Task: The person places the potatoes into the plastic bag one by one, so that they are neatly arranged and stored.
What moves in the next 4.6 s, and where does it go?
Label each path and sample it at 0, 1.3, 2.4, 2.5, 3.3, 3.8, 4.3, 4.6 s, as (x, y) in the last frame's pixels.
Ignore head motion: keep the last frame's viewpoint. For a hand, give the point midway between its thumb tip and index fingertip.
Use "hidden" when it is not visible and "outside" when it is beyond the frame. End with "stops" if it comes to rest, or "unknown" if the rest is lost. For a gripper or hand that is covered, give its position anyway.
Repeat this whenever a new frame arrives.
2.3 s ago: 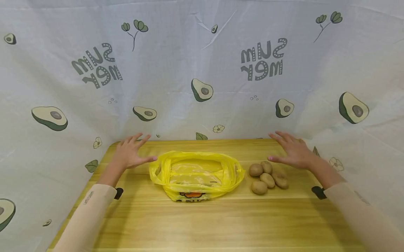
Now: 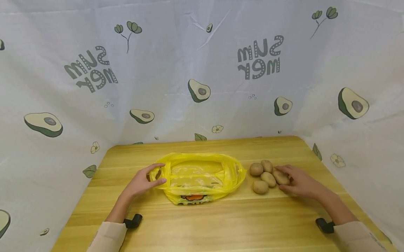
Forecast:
oblong tan potato: (282, 178) (279, 173) (253, 163) (250, 163) (223, 162) (201, 167) (185, 172) (180, 174)
right hand: (285, 178) (285, 174) (258, 165) (254, 164) (227, 163) (204, 170) (189, 175) (183, 176)

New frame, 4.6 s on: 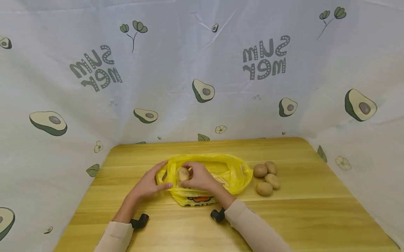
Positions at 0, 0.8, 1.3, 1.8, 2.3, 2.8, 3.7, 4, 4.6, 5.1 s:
right hand: (187, 177) (183, 177) (191, 177) (208, 171) (224, 170) (245, 166) (277, 163) (279, 165) (277, 166) (280, 161)

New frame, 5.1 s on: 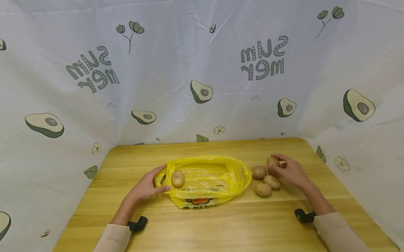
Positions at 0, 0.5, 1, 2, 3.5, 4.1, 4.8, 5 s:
small tan potato: (273, 165) (266, 161) (250, 159) (215, 162) (190, 178) stops
right hand: (279, 162) (273, 159) (257, 157) (220, 162) (193, 178) (195, 177) (210, 172) (215, 171)

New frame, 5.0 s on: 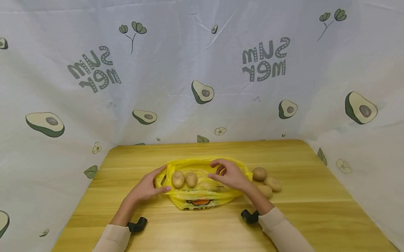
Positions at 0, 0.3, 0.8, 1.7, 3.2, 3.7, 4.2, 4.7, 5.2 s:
pale oval potato: (273, 184) (273, 184) (273, 184) (273, 184) (273, 175) (260, 169) (243, 164) (221, 165) (208, 170)
right hand: (216, 172) (225, 171) (250, 167) (276, 174) (279, 175) (265, 168) (248, 165) (225, 165) (212, 171)

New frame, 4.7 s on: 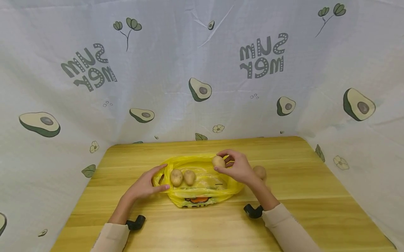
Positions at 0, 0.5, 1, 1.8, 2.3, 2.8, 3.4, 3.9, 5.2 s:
pale oval potato: (219, 163) (206, 168) (201, 174) stops
right hand: (223, 164) (210, 169) (205, 173) (206, 174) (217, 167) (233, 162) (249, 163) (259, 164) (262, 171)

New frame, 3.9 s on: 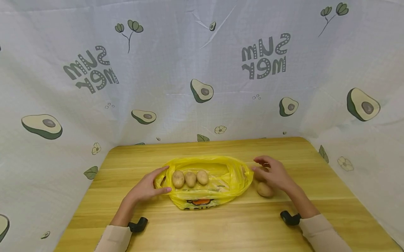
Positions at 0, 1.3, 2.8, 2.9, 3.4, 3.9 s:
round darker brown potato: (260, 174) (261, 173) (247, 163) (244, 162) (226, 165) (217, 171)
right hand: (262, 165) (265, 172) (251, 161) (248, 161) (231, 166) (221, 172)

